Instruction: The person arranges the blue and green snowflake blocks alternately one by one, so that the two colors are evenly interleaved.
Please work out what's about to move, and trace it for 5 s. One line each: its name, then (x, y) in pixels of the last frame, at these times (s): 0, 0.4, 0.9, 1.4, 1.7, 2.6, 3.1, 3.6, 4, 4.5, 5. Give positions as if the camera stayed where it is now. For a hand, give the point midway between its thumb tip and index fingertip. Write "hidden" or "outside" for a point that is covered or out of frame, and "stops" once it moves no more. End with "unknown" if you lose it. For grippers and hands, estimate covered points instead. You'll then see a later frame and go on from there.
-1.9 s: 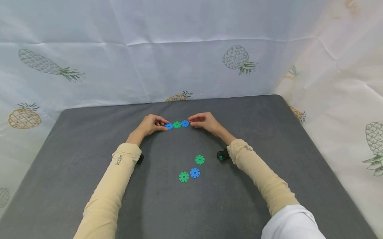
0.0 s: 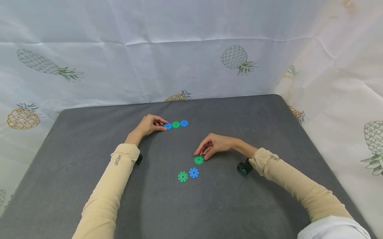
green snowflake block: (199, 160) (199, 159) (199, 159) (199, 160) (200, 160) (199, 153) (198, 153) (199, 149) (200, 139) (198, 129) (196, 123)
right hand: (200, 158) (199, 161) (199, 161) (199, 162) (199, 162) (198, 154) (197, 156) (197, 151) (199, 141) (197, 130) (195, 124)

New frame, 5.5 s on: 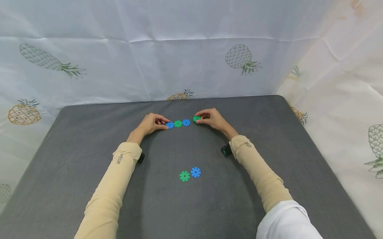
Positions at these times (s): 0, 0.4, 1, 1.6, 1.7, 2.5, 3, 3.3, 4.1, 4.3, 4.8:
right hand: (196, 120) (194, 120) (193, 121) (194, 121) (195, 121) (195, 119) (198, 121) (198, 129) (187, 153) (188, 162) (194, 172)

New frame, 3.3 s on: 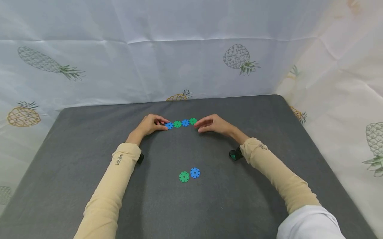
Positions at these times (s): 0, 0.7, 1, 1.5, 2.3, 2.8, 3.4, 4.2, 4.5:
blue snowflake block: (195, 173) (195, 173) (195, 173) (195, 173) (195, 172) (195, 170) (194, 165) (196, 152) (199, 144)
right hand: (197, 129) (186, 154) (187, 162) (193, 172) (194, 176) (193, 175) (193, 168) (195, 153) (198, 146)

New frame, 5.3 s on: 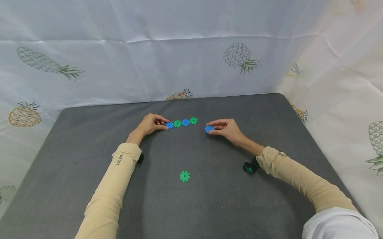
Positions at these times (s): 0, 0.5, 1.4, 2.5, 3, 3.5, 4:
blue snowflake block: (209, 129) (211, 122) (204, 117) (202, 119) stops
right hand: (209, 129) (211, 121) (204, 116) (201, 118) stops

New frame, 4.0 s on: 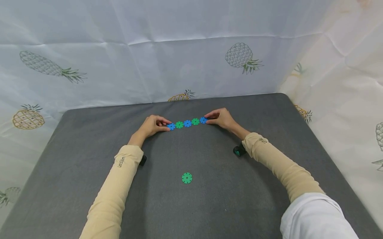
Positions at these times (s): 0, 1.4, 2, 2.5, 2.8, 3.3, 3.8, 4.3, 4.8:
right hand: (206, 120) (211, 118) (206, 138) (196, 154) (190, 161) (184, 172) (184, 177) (185, 181) (184, 182)

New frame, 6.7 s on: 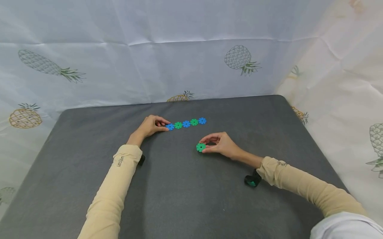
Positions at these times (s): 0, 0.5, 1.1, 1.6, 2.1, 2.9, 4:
green snowflake block: (201, 147) (210, 140) (216, 130) (214, 123) (212, 120) (210, 120) hidden
right hand: (202, 148) (212, 140) (218, 130) (216, 122) (214, 120) (212, 119) unknown

